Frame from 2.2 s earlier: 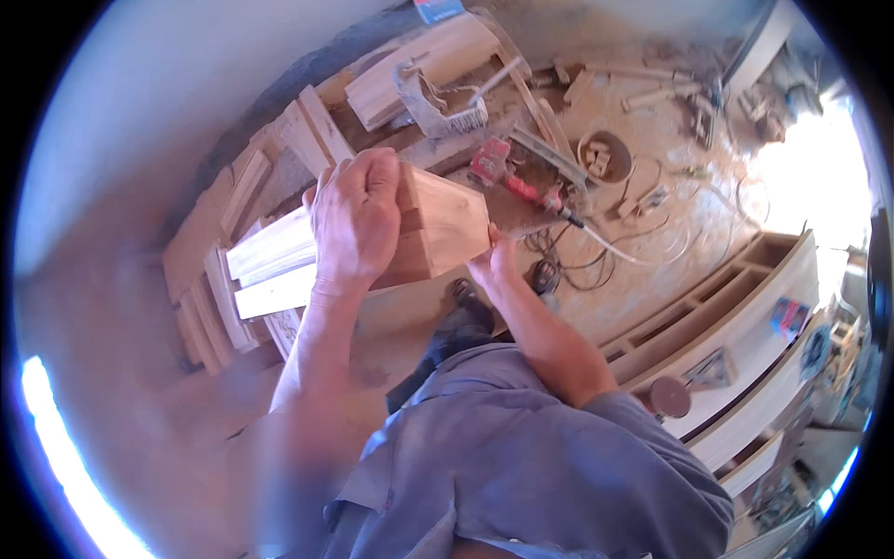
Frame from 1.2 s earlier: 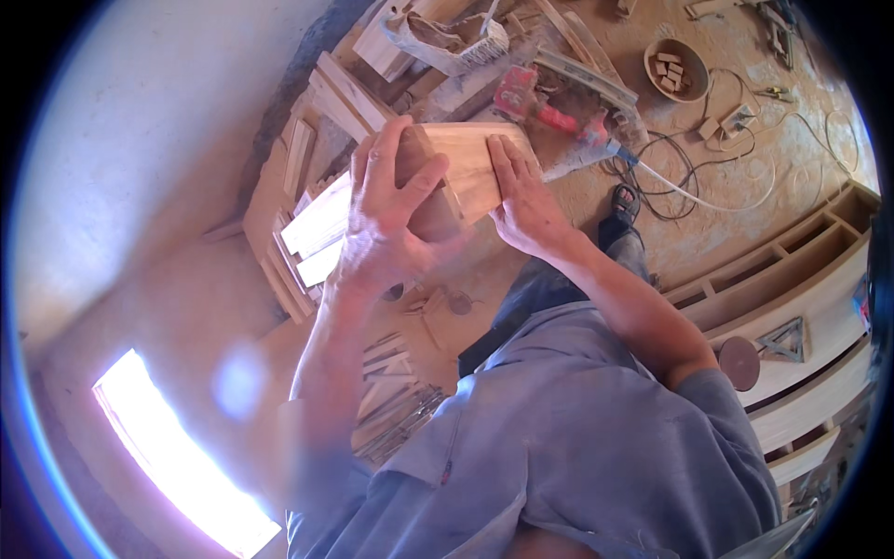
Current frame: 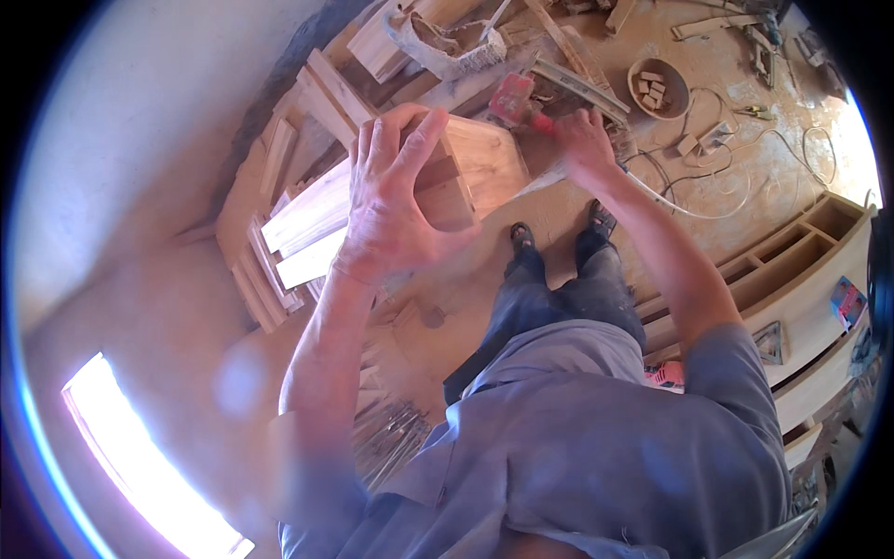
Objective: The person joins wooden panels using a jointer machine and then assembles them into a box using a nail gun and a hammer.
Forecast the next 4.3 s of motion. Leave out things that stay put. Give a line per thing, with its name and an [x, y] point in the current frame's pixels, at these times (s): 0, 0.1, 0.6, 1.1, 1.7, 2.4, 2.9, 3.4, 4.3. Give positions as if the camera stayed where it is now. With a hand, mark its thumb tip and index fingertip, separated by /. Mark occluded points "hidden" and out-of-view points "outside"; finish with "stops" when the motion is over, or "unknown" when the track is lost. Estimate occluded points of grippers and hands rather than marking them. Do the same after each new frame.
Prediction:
wooden drawer box: [405, 193] [398, 197] [354, 221] [363, 217] [361, 218] [366, 213] [419, 261] [471, 284] [527, 233]
red pneumatic nail gun: [538, 109] [538, 107] [646, 201] [515, 349] [472, 325] [619, 309] [680, 301] [696, 341] [740, 293]
left hand: [462, 221]/[444, 106] [467, 216]/[448, 106] [479, 196]/[459, 87] [477, 193]/[460, 84] [482, 194]/[459, 87] [450, 160]/[436, 71] [400, 302]/[394, 264] [528, 370]/[513, 354] [627, 215]/[603, 192]
right hand: [568, 144]/[565, 127] [566, 140]/[564, 124] [636, 264]/[644, 224] [542, 432]/[567, 357] [511, 419]/[529, 331] [617, 392]/[637, 315] [672, 337]/[675, 324] [696, 369]/[703, 336] [726, 321]/[722, 319]

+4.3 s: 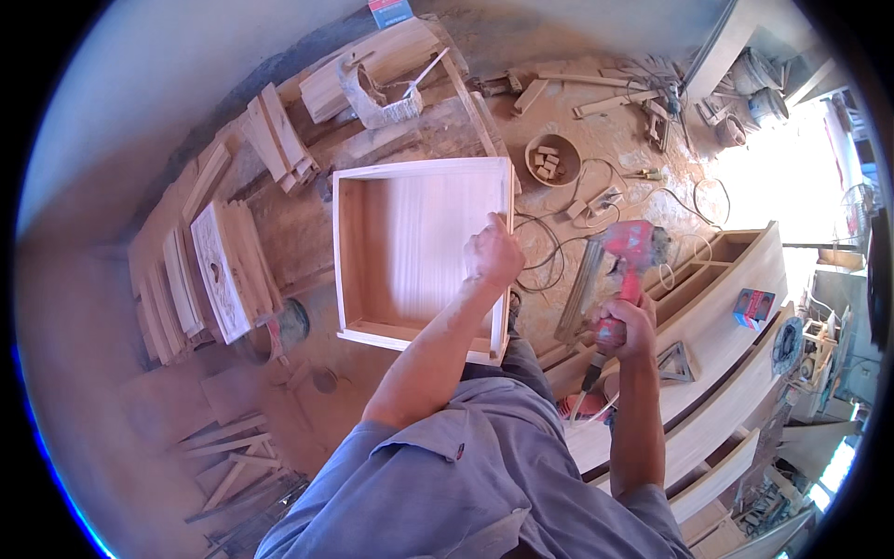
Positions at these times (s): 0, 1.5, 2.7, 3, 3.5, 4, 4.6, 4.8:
wooden drawer box: [422, 259] [426, 226] [443, 204] [442, 204] [444, 204] [445, 205] [448, 195] [449, 195]
red pneumatic nail gun: [622, 273] [564, 166] [546, 161] [547, 162] [544, 162] [543, 168] [536, 166] [535, 168]
left hand: [513, 240]/[492, 222] [518, 216]/[494, 203] [457, 159]/[454, 153] stops
right hand: [616, 306]/[612, 306] [570, 176]/[556, 173] [553, 179]/[547, 172] [554, 183]/[553, 177] [551, 181]/[538, 173] [549, 186]/[549, 182] [541, 183]/[542, 180] [540, 186]/[541, 182]

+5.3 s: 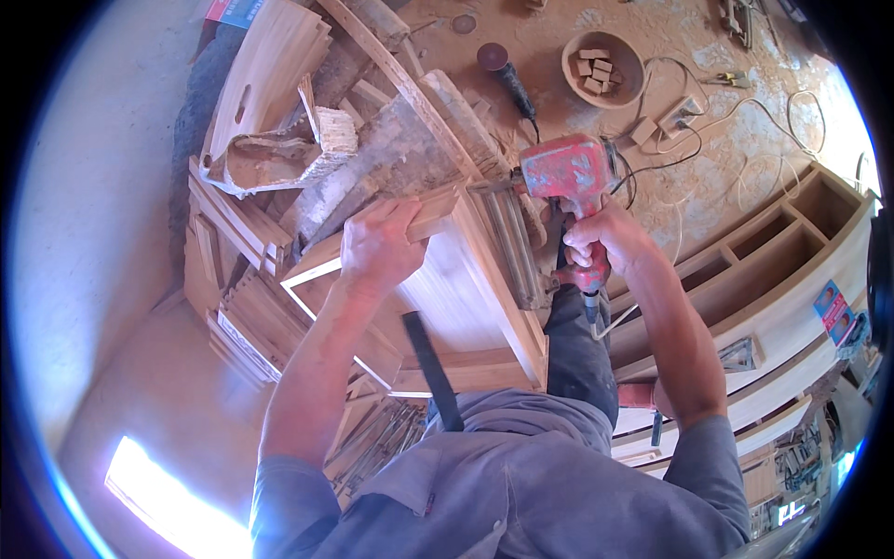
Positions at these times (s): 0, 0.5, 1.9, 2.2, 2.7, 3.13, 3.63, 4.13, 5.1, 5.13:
wooden drawer box: [429, 291] [427, 291] [403, 292] [291, 346] [287, 340] [265, 384] [261, 382] [258, 396] [264, 402] [264, 401]
red pneumatic nail gun: [562, 198] [563, 194] [638, 339] [626, 334] [651, 344] [612, 350] [544, 314] [373, 496] [255, 526] [255, 525]
left hand: [422, 227]/[417, 205] [421, 228]/[418, 205] [334, 340]/[317, 316] [253, 388]/[233, 375] [285, 387]/[257, 381] [303, 363]/[242, 372] [302, 362]/[252, 378] [308, 368]/[247, 381] [324, 383]/[246, 385] [325, 382]/[246, 384]
right hand: [576, 241]/[564, 214] [577, 237]/[559, 213] [636, 362]/[635, 334] [627, 354]/[629, 342] [653, 369]/[654, 357] [618, 370]/[624, 372] [549, 343]/[555, 335] [411, 540]/[424, 496] outside/[308, 554] outside/[307, 552]

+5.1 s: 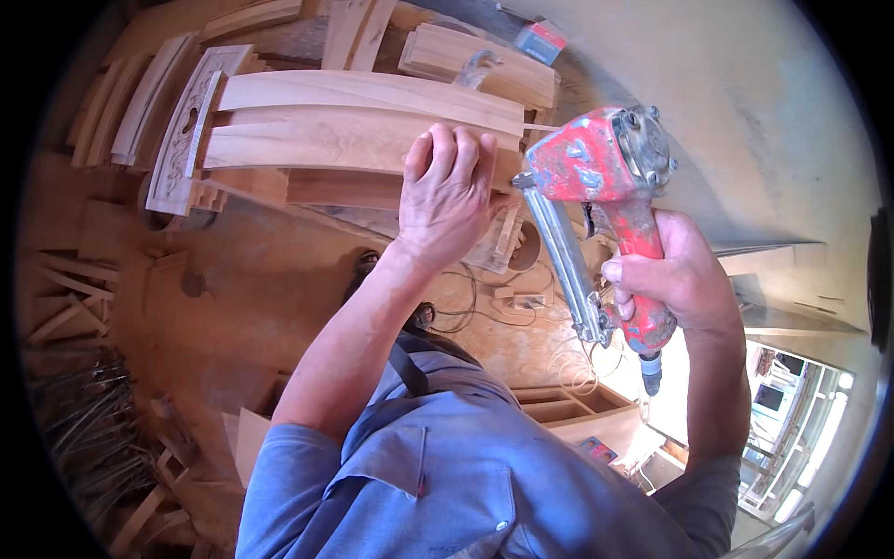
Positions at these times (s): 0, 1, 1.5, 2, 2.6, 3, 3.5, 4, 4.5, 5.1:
wooden drawer box: [360, 140] [366, 137] [363, 137] [365, 135] [362, 134] [367, 134] [373, 129] [413, 138] [355, 169] [394, 162]
red pneumatic nail gun: [603, 203] [618, 156] [609, 151] [608, 120] [605, 111] [620, 116] [555, 209] [506, 185] stops
hatchet-style hammer with wooden handle: hidden hidden hidden hidden hidden hidden hidden [573, 137] [573, 137] [535, 104]
left hand: [503, 204]/[486, 137] [498, 207]/[485, 139] [497, 208]/[483, 141] [495, 210]/[483, 142] [494, 210]/[484, 144] [496, 211]/[486, 144] [478, 189]/[470, 127] [440, 110]/[408, 92] [363, 85]/[339, 88] [425, 113]/[408, 110]
right hand: [609, 266]/[610, 255] [625, 213]/[626, 207] [618, 204]/[613, 191] [616, 163]/[619, 164] [617, 156]/[600, 139] [630, 162]/[621, 149] [551, 235]/[552, 204] [483, 207]/[496, 187] [438, 194]/[443, 171] [451, 164]/[445, 150]

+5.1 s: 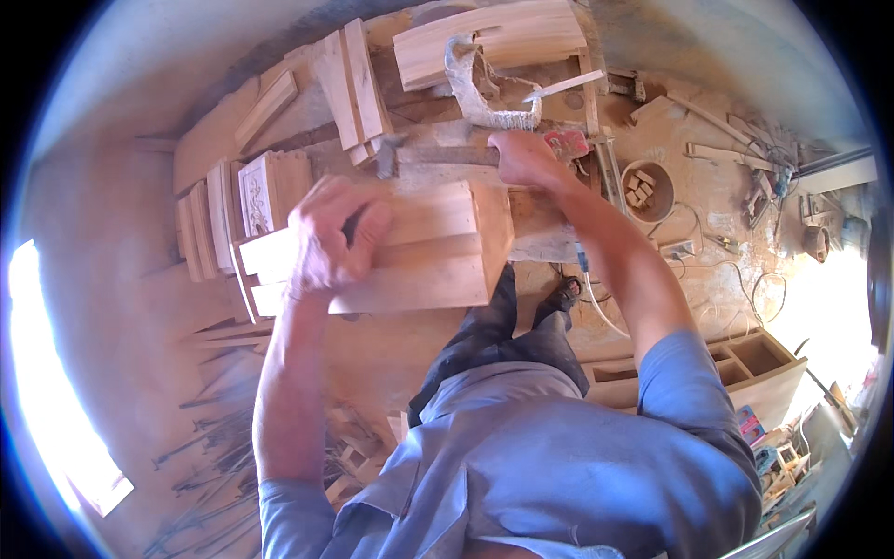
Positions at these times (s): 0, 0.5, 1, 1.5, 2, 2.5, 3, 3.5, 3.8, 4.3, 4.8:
wooden drawer box: [384, 252] [358, 247] [362, 240] [377, 232] [323, 266] [401, 221] [329, 256] [340, 229] [349, 218] [352, 211] [344, 221]
hatchet-style hammer with wooden handle: [440, 155] [613, 245] [410, 349] [486, 336] [487, 338] [504, 345] [557, 454] [413, 450] [327, 390] [340, 358] [379, 362]
left hand: [374, 204]/[369, 198] [377, 180]/[372, 201] [382, 169]/[379, 182] [398, 163]/[394, 176] [220, 256]/[225, 232] [272, 195]/[302, 202] [325, 149]/[331, 159] [393, 151]/[388, 156] [391, 163]/[394, 161] [395, 163]/[396, 164] [403, 154]/[396, 160]
right hand: [507, 164]/[498, 148] [604, 200]/[617, 191] [560, 246]/[585, 205] [576, 316]/[612, 264] [566, 330]/[612, 288] [572, 330]/[603, 304] [591, 362]/[604, 367] [547, 345]/[573, 325] [515, 312]/[535, 285] [513, 317]/[540, 286] [523, 308]/[547, 273]

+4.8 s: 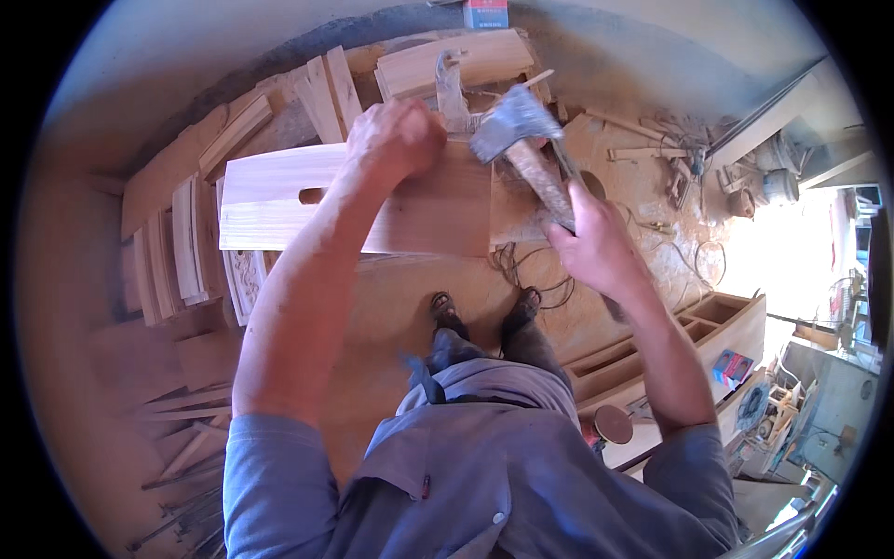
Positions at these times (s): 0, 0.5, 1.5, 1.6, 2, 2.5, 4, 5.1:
wooden drawer box: [358, 198] [403, 203] [486, 184] [479, 176] [484, 187] [477, 184] [479, 186] [468, 191]
red pneumatic nail gun: [541, 164] [541, 164] [548, 153] [561, 148] [617, 168] [577, 195] [569, 214] [552, 235]
hatchet-style hammer with wooden handle: [536, 168] [517, 191] [549, 184] stops
left hand: [441, 114]/[423, 129] [418, 123]/[390, 149] [382, 150]/[373, 154] [388, 146]/[387, 141] [402, 128]/[378, 155] [392, 130]/[374, 155] [399, 125]/[374, 153] [391, 124]/[369, 153]
right hand: [556, 225]/[567, 195] [493, 212]/[498, 213] [516, 188]/[525, 187] [521, 181]/[529, 182] [571, 218]/[568, 215] [538, 257]/[553, 264] [530, 274]/[531, 271] [525, 298]/[507, 278]

